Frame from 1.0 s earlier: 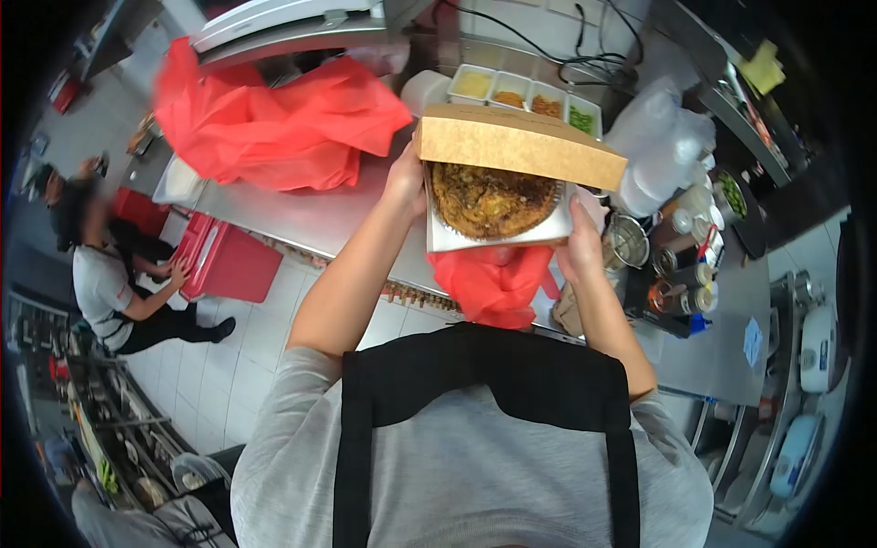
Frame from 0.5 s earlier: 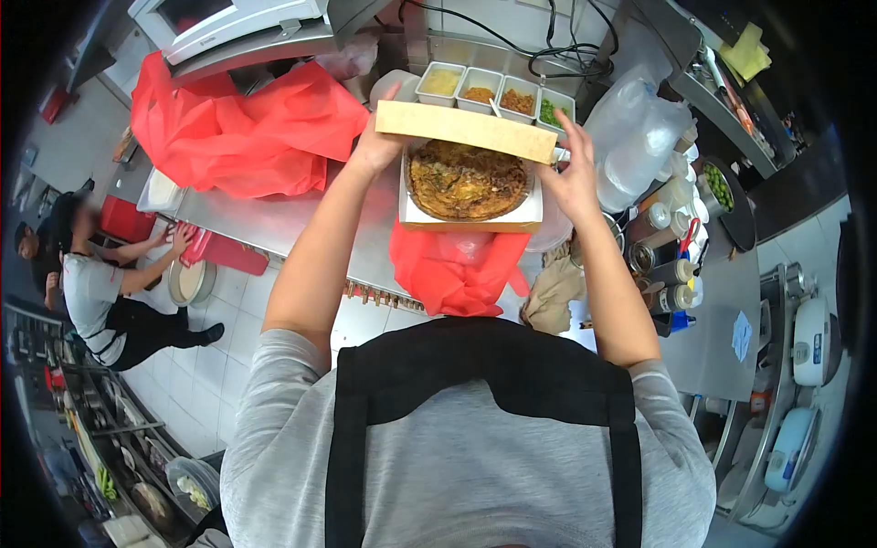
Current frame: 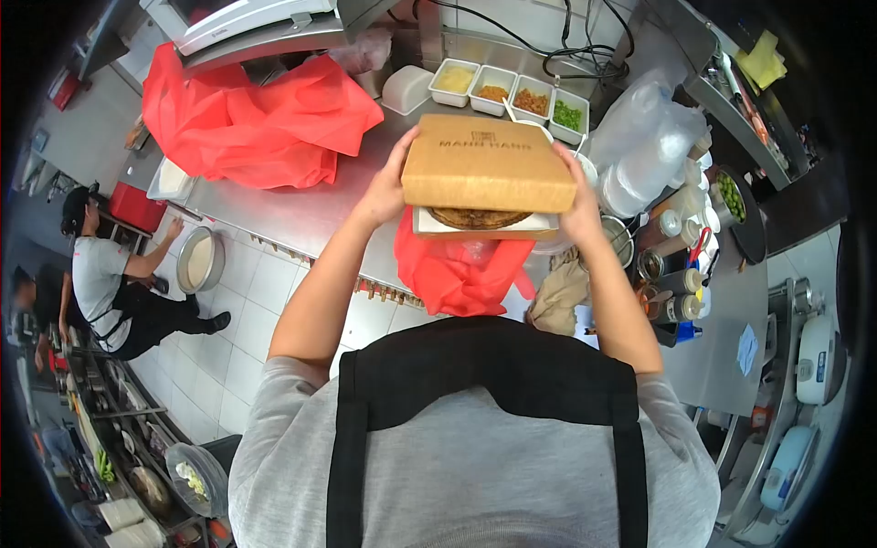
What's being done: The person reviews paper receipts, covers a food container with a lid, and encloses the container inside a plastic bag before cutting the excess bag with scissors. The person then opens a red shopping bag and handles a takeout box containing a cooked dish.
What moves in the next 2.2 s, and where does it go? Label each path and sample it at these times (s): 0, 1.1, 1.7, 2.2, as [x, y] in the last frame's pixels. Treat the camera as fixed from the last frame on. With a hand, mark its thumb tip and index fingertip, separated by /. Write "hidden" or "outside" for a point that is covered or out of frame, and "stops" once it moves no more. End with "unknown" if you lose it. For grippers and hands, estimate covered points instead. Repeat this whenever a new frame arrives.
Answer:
brown cardboard takeout box with cooked dish: [486, 175] [492, 146] [499, 154] [496, 180]
left hand: [435, 181]/[419, 129] [440, 118]/[427, 95] [436, 110]/[440, 114] [444, 143]/[444, 105]
right hand: [550, 179]/[558, 145] [553, 109]/[562, 105] [565, 128]/[565, 122] [568, 150]/[571, 136]

